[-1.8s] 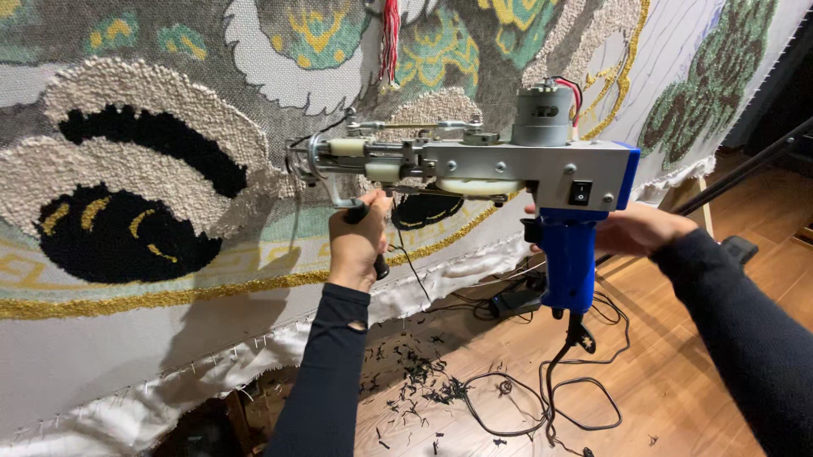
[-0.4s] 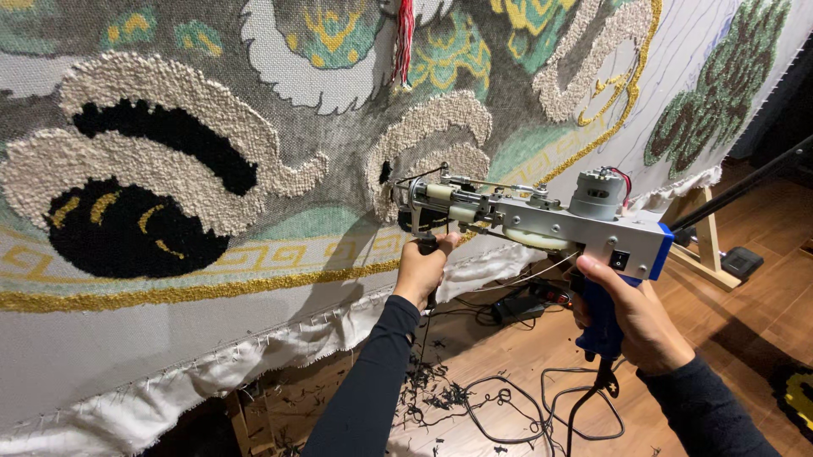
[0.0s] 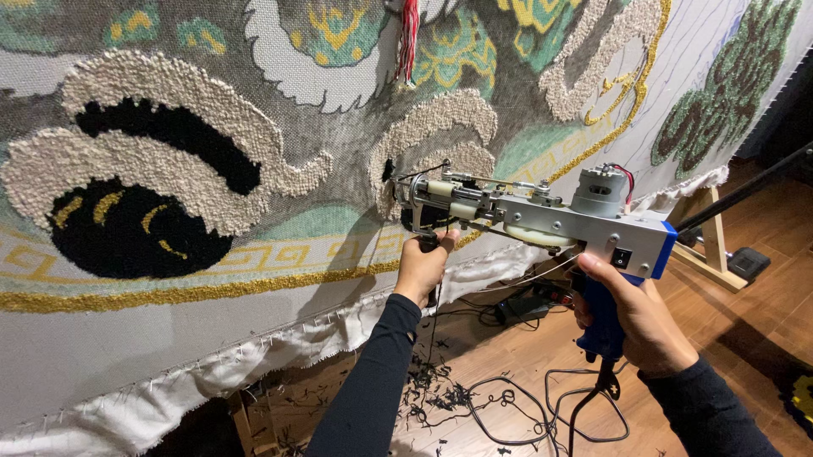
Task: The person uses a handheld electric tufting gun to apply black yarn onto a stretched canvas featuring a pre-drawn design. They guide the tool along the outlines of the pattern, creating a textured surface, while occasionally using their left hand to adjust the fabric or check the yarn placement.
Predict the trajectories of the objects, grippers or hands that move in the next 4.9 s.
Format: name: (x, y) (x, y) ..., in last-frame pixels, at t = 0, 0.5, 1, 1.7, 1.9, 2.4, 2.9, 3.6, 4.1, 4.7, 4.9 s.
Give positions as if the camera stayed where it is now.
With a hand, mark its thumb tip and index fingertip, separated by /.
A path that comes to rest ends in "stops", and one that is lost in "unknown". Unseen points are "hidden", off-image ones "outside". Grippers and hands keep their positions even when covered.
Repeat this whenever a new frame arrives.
blue and silver tufting gun: (572, 228) (558, 223) (538, 222) (530, 232) (526, 236) (506, 241) (505, 240) (512, 234) (513, 228) (518, 227) (518, 224)
black yarn strand: (434, 324) (428, 313) (421, 313) (416, 316) (417, 313) (412, 301) (411, 291) (419, 279) (452, 290) (444, 285) (456, 281)
left hand: (455, 231)/(455, 241) (447, 227)/(445, 235) (433, 235)/(430, 244) (426, 249)/(417, 258) (426, 246)/(415, 258) (408, 234)/(390, 249) (401, 226)/(381, 238) (406, 217)/(395, 242) (408, 211)/(395, 235) (409, 208)/(392, 226) (409, 208)/(393, 224)
right hand: (585, 259)/(582, 276) (569, 258)/(564, 275) (552, 265)/(553, 285) (539, 274)/(539, 279) (535, 282)/(539, 287) (511, 289)/(508, 301) (503, 286)/(496, 301) (509, 276)/(508, 297) (511, 271)/(510, 289) stops

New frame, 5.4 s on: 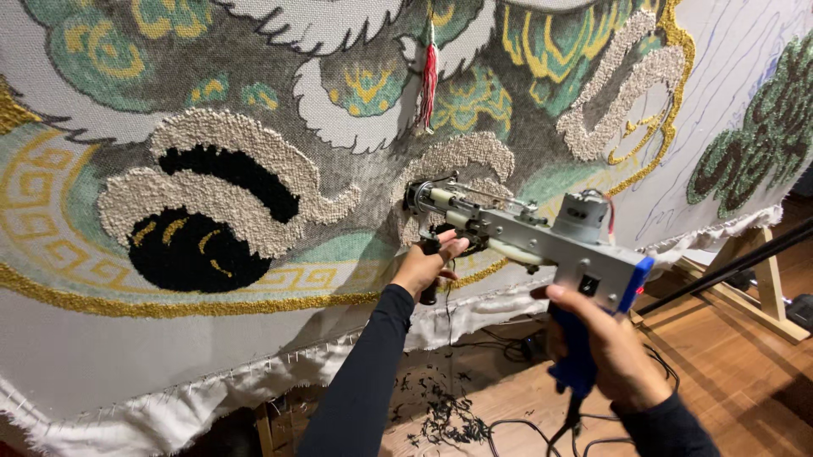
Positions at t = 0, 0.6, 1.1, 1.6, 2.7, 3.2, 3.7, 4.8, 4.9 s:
blue and silver tufting gun: (555, 250) (608, 254) (602, 260) (580, 259) (529, 262) (521, 261) (525, 261) (528, 251) (530, 249)
black yarn strand: (450, 324) (480, 327) (467, 336) (463, 341) (442, 332) (438, 323) (429, 318) (447, 317) (461, 316)
left hand: (462, 243)/(454, 234) (492, 250)/(493, 249) (484, 261)/(486, 260) (476, 269)/(475, 277) (450, 253)/(444, 259) (441, 246)/(439, 253) (439, 244)/(437, 254) (440, 234)/(438, 242) (441, 232)/(438, 241)
right hand: (555, 291)/(556, 318) (631, 300)/(626, 323) (627, 305)/(627, 332) (600, 301)/(595, 320) (538, 304)/(534, 309) (524, 300)/(522, 313) (523, 297)/(515, 313) (526, 289)/(520, 309) (526, 289)/(519, 307)

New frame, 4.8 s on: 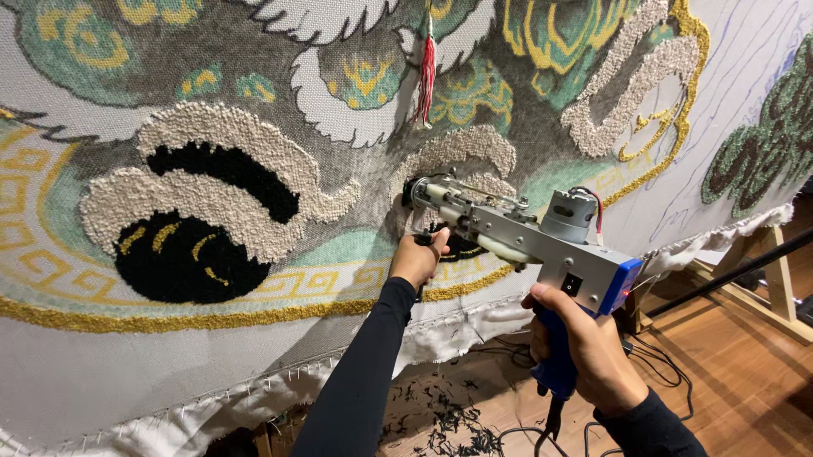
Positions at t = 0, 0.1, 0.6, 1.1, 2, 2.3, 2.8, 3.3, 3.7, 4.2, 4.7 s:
blue and silver tufting gun: (541, 249) (543, 247) (545, 243) (558, 244) (649, 257) (615, 259) (608, 256) (616, 255) (606, 255) (574, 249) (544, 252)
black yarn strand: (455, 317) (469, 317) (478, 320) (490, 300) (517, 341) (502, 342) (497, 342) (501, 342) (493, 341) (482, 331) (472, 326)
left hand: (446, 231)/(444, 240) (448, 230)/(444, 238) (449, 226)/(446, 237) (459, 232)/(457, 227) (516, 255)/(518, 252) (499, 264)/(500, 267) (496, 263)/(495, 269) (501, 262)/(500, 272) (495, 261)/(494, 276) (476, 252)/(474, 265) (456, 246)/(454, 252)
right hand: (542, 289)/(535, 311) (542, 289)/(534, 309) (544, 285)/(536, 305) (562, 289)/(546, 302) (678, 306)/(672, 335) (644, 308)/(640, 331) (631, 300)/(611, 313) (644, 301)/(636, 319) (631, 299)/(631, 325) (591, 294)/(588, 313) (555, 295)/(552, 304)

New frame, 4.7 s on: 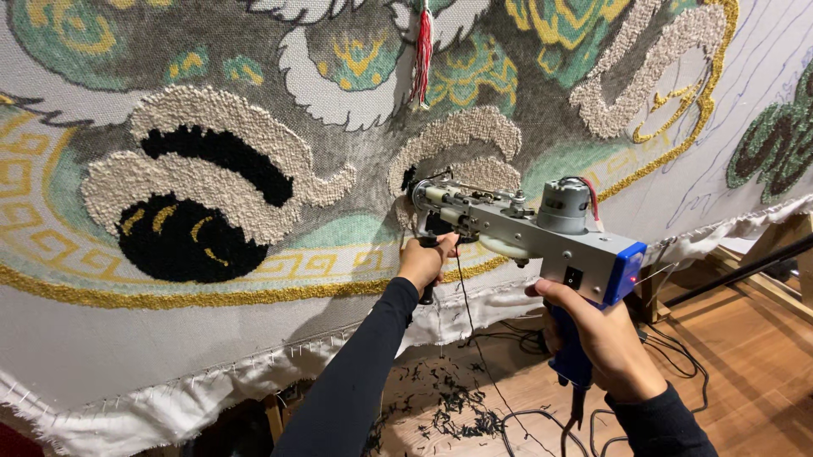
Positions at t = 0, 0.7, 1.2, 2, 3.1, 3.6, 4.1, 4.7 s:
blue and silver tufting gun: (540, 244) (541, 241) (540, 236) (546, 227) (553, 227) (617, 245) (658, 255) (606, 257)
black yarn strand: (469, 317) (490, 310) (482, 301) (493, 301) (510, 298) (479, 333) (500, 333) (481, 340)
left hand: (453, 237)/(453, 244) (448, 232)/(445, 238) (449, 226)/(445, 235) (452, 217)/(445, 228) (456, 218)/(456, 217) (498, 238)/(496, 234) (515, 242)/(516, 248) (490, 265)/(493, 272)
right hand: (544, 288)/(541, 297) (540, 284)/(535, 299) (542, 280)/(537, 297) (546, 270)/(540, 288) (555, 272)/(548, 293) (634, 287)/(619, 319) (681, 307)/(646, 321) (625, 298)/(611, 325)

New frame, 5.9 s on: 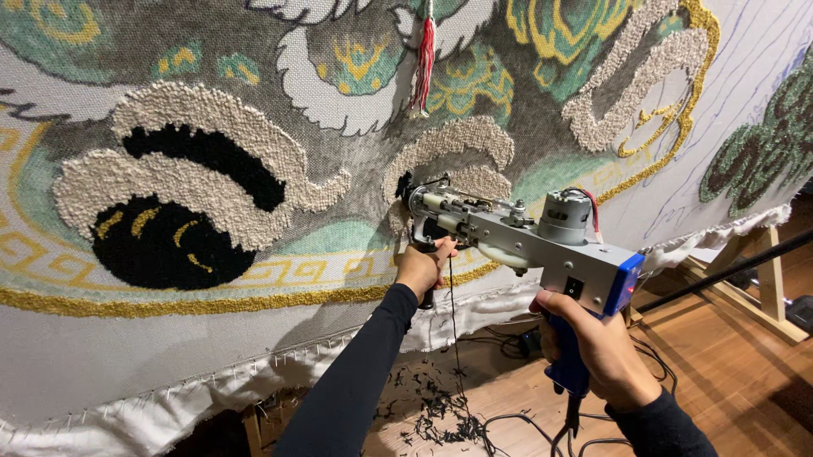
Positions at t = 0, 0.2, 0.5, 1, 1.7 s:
blue and silver tufting gun: (540, 253) (541, 251) (544, 249) (548, 239) (548, 232)
black yarn strand: (453, 324) (457, 323) (497, 303) (481, 279) (481, 274)
left hand: (452, 242)/(453, 240) (448, 239)/(450, 240) (449, 238)/(451, 236) (453, 229)/(453, 229) (452, 223)/(455, 223)
right hand: (546, 297)/(541, 314) (546, 296)/(538, 312) (546, 293)/(539, 311) (552, 283)/(542, 302) (552, 278)/(544, 298)

